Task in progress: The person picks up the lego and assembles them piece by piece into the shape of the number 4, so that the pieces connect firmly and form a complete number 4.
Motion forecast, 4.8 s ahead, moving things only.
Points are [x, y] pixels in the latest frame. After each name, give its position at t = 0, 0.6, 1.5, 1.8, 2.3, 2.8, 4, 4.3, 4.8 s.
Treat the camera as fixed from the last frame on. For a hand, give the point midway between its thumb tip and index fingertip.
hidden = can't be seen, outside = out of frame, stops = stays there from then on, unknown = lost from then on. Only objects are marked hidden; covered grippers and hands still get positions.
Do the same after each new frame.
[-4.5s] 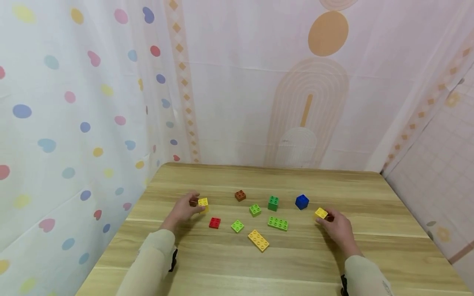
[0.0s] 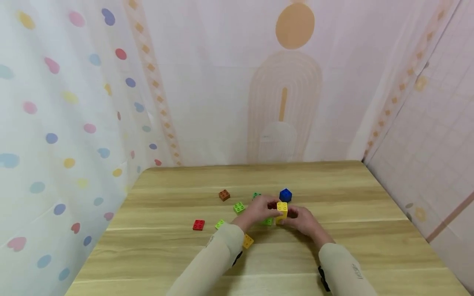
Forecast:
long yellow plate: [247, 241] [247, 241] [247, 241] [247, 241] [242, 238] [244, 237] [250, 212] [257, 201] [272, 200]
left hand: [272, 210] [272, 208] [242, 210] [234, 223] [232, 234] [233, 234] [240, 212] [246, 203] [261, 200]
right hand: [268, 215] [270, 212] [272, 205] stops

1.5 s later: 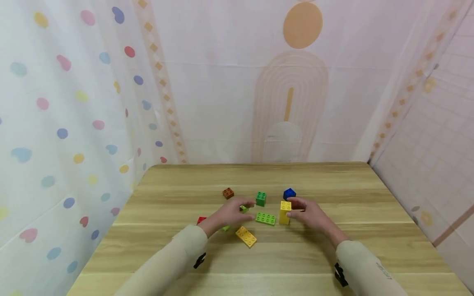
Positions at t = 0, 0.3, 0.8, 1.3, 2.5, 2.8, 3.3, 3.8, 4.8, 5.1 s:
long yellow plate: [246, 237] [246, 237] [245, 236] [247, 235] [254, 210] [261, 200] [276, 199] [280, 202] stops
left hand: [245, 209] [237, 222] [235, 232] [236, 232] [244, 210] [250, 202] [265, 199] [268, 203] stops

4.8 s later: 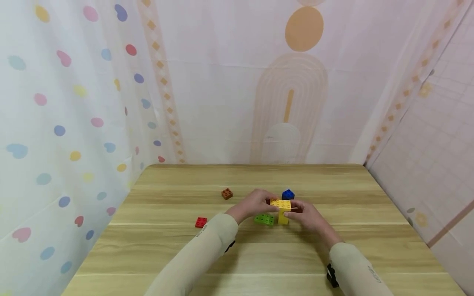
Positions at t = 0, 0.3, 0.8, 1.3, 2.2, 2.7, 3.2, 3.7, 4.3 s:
long lime green plate: [264, 220] [264, 220] [264, 220] [264, 220] [264, 218] [259, 211] [259, 196] [270, 198] [271, 200]
left hand: [269, 204] [268, 204] [252, 201] [252, 211] [252, 218] [246, 213] [247, 198] [258, 200] [259, 201]

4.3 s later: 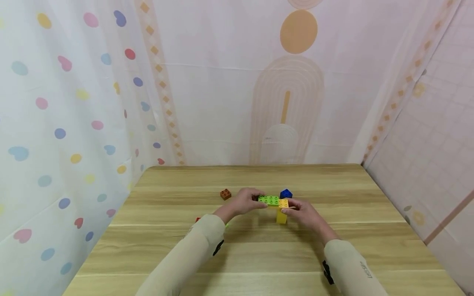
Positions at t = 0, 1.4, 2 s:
left hand: [257, 201] [256, 203] [236, 191]

